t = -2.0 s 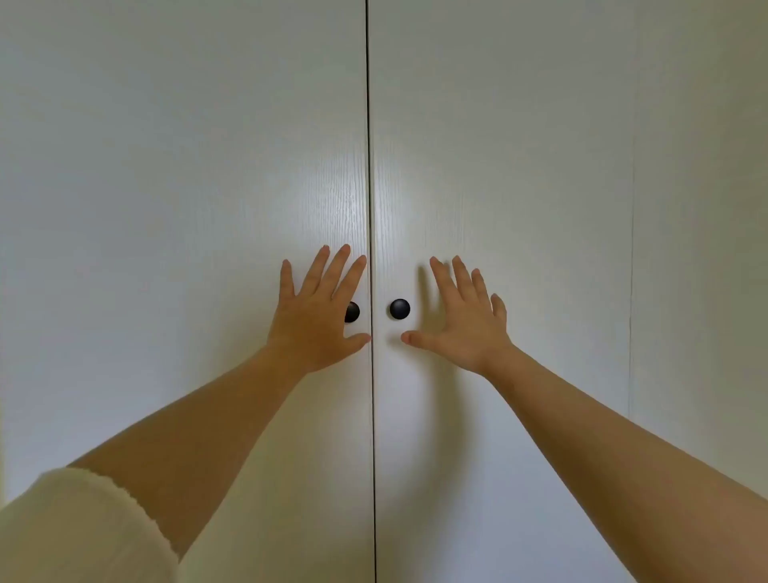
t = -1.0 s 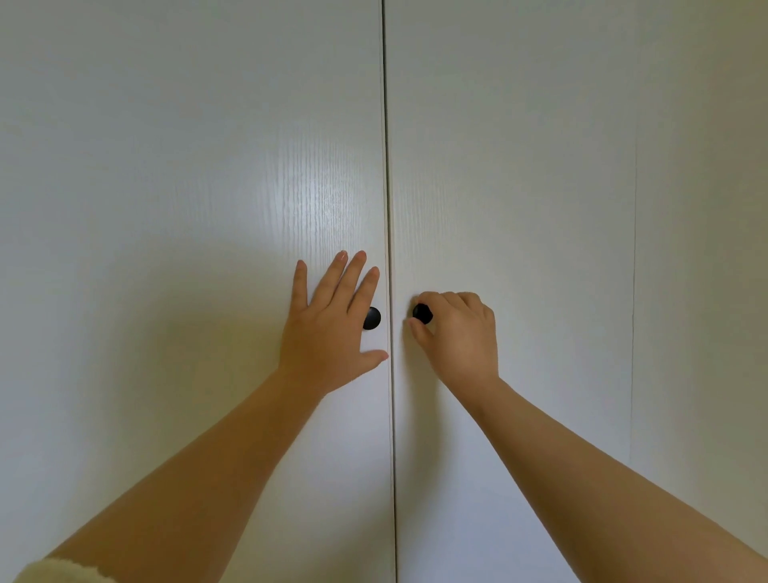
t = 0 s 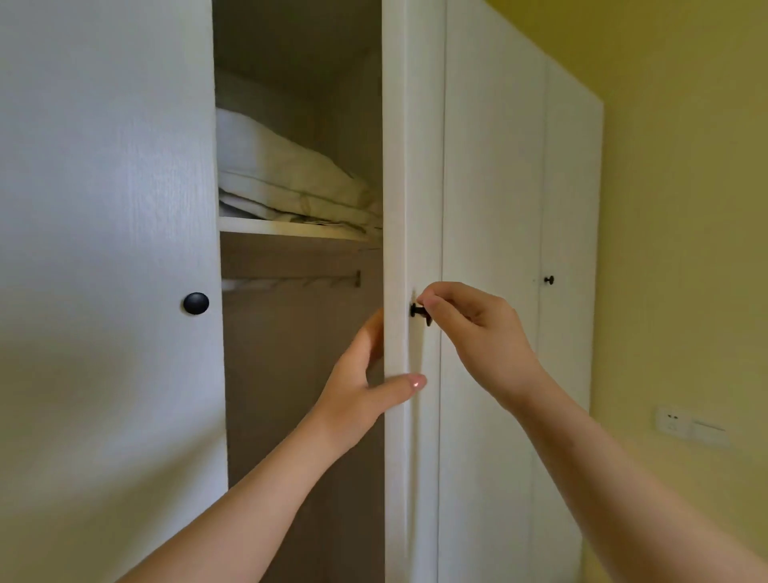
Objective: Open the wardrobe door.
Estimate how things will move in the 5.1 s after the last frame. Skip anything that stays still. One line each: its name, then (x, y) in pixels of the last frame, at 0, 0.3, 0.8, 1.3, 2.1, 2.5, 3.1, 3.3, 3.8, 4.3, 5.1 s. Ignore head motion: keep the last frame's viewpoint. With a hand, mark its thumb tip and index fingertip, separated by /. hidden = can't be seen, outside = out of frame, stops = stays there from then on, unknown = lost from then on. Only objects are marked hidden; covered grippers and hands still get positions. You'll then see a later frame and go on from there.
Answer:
white wardrobe door with black knob: (412, 295) (497, 299) (548, 287) (554, 294) (470, 287) stops
white wardrobe door with black knob: (108, 288) (108, 288) (108, 288) (108, 288) (108, 288) (108, 288) outside outside outside hidden hidden
left hand: (431, 380)/(414, 302) (581, 384)/(541, 305) (724, 376)/(636, 302) (703, 374)/(637, 299) (394, 313)/(388, 290) (193, 295)/(211, 293) (199, 289)/(203, 281) (198, 293)/(205, 286) (124, 334)/(168, 316) unknown
right hand: (423, 290)/(408, 307) (571, 298)/(549, 304) (687, 308)/(669, 306) (687, 301)/(659, 296) (426, 306)/(419, 303) (274, 308)/(267, 309) (253, 317)/(243, 321) (256, 324)/(245, 325) (178, 328)/(158, 326) unknown

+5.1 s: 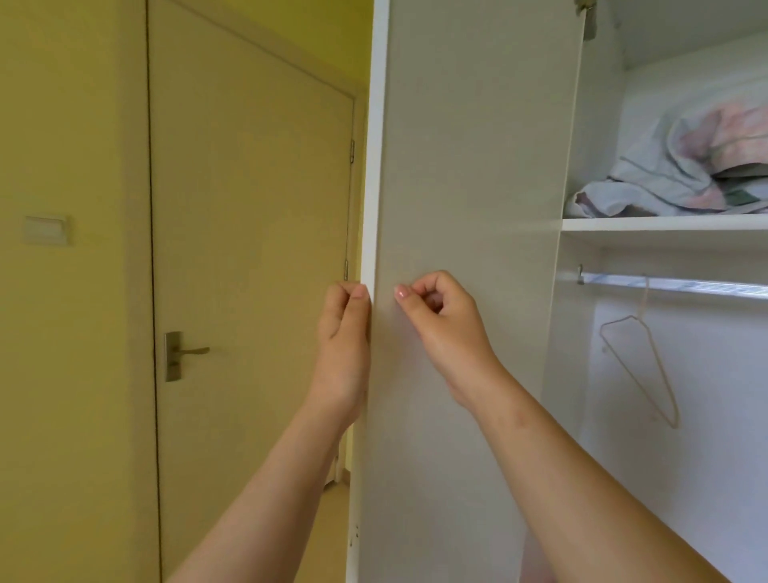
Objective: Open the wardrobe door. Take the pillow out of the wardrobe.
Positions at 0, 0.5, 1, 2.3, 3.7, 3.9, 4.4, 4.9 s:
white wardrobe door with black knob: (462, 288) (485, 288) outside stops
pale blue floral pillow: (714, 138) (714, 138) (714, 138) (714, 138) outside outside outside outside
left hand: (363, 282)/(375, 305) (356, 290)/(355, 263) (587, 268)/(615, 233) outside outside outside outside outside
right hand: (394, 283)/(408, 299) (407, 287)/(417, 302) (593, 280)/(604, 285) outside outside outside outside outside

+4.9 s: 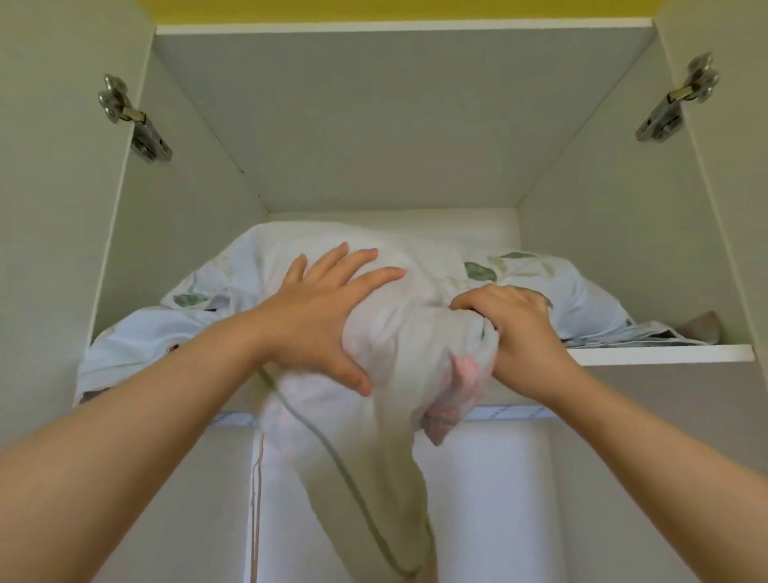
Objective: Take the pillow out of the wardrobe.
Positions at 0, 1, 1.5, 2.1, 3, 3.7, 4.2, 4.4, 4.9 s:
pale blue floral pillow: hidden (447, 379) hidden hidden hidden outside hidden hidden hidden
left hand: (373, 387)/(403, 268) (401, 276)/(353, 239) (396, 353)/(351, 387) (402, 309)/(384, 297) (426, 350)/(380, 339) outside outside outside unknown
right hand: (461, 335)/(442, 318) (435, 292)/(459, 262) (474, 297)/(490, 262) (475, 315)/(494, 280) (564, 314)/(595, 310) outside unknown

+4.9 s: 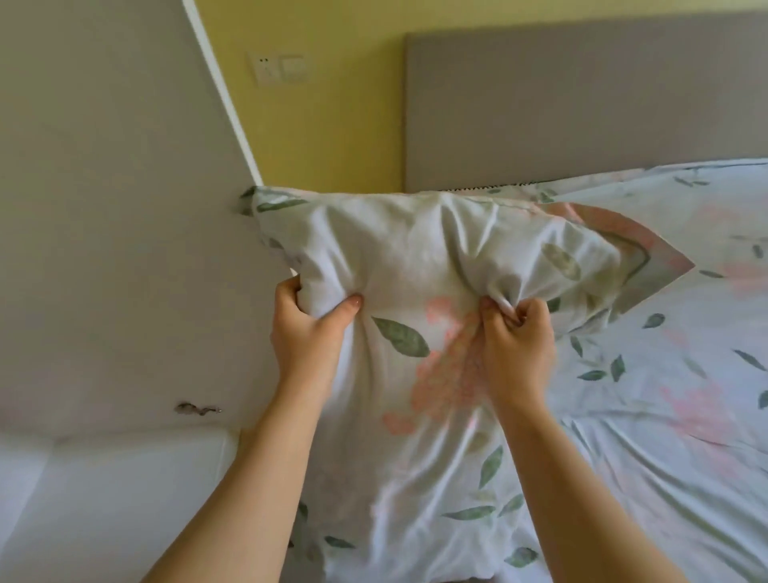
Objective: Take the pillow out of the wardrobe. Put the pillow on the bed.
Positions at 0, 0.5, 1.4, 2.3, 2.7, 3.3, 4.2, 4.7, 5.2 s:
pale blue floral pillow: (420, 385) (599, 304) (589, 190) (581, 234) (536, 213) (527, 160) (504, 121) (517, 185) (516, 201)
left hand: (358, 294)/(317, 276) (607, 184)/(561, 160) (609, 137)/(594, 117) (581, 192)/(567, 187) (533, 185)/(524, 187) (521, 125)/(521, 127) (534, 72)/(531, 77) (521, 159)/(525, 157) (511, 188)/(501, 182)
right hand: (498, 300)/(512, 325) (735, 245)/(751, 270) (673, 182)/(668, 193) (635, 237)/(643, 246) (582, 200)/(591, 209) (582, 140)/(575, 141) (571, 98)/(570, 120) (551, 182)/(562, 192) (535, 215)/(554, 236)

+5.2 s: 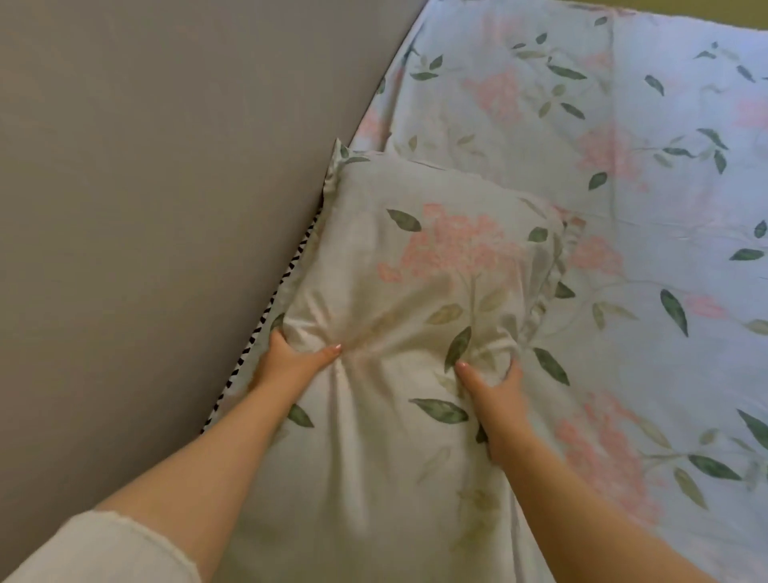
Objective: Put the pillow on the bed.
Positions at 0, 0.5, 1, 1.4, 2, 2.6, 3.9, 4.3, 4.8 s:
pale blue floral pillow: (402, 373) (384, 333) (384, 360) (379, 375) (371, 390) (382, 380) (420, 352) stops
left hand: (345, 343)/(290, 326) (337, 229)/(304, 219) (275, 373)/(248, 359) (243, 430)/(224, 440) (155, 516)/(136, 481) (256, 528)/(245, 455) outside outside unknown
right hand: (457, 360)/(504, 346) (468, 268)/(501, 247) (444, 424)/(496, 423) (422, 491)/(476, 482) outside outside outside outside unknown

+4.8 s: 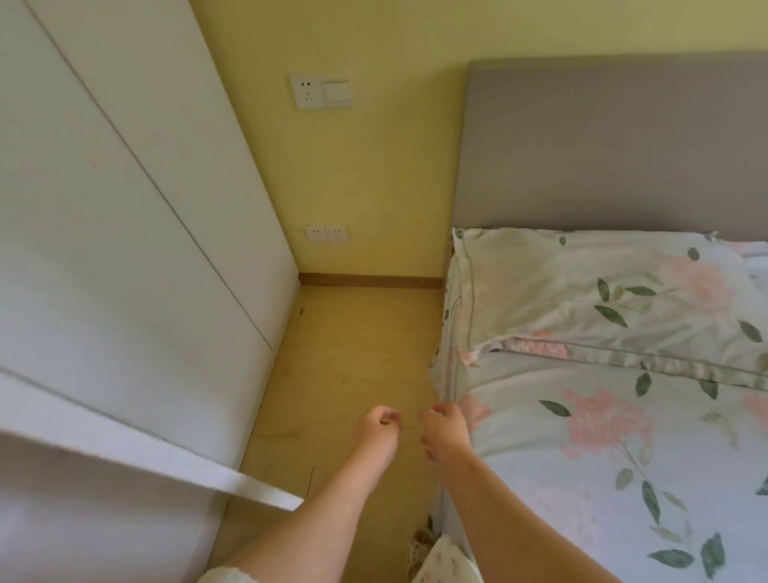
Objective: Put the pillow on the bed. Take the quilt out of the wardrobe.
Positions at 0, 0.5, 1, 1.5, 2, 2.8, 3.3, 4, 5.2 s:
left hand: (393, 426)/(404, 419) (313, 536)/(330, 532) outside/(63, 574) unknown
right hand: (421, 414)/(427, 407) (360, 513)/(365, 488) (132, 537)/(144, 510) unknown

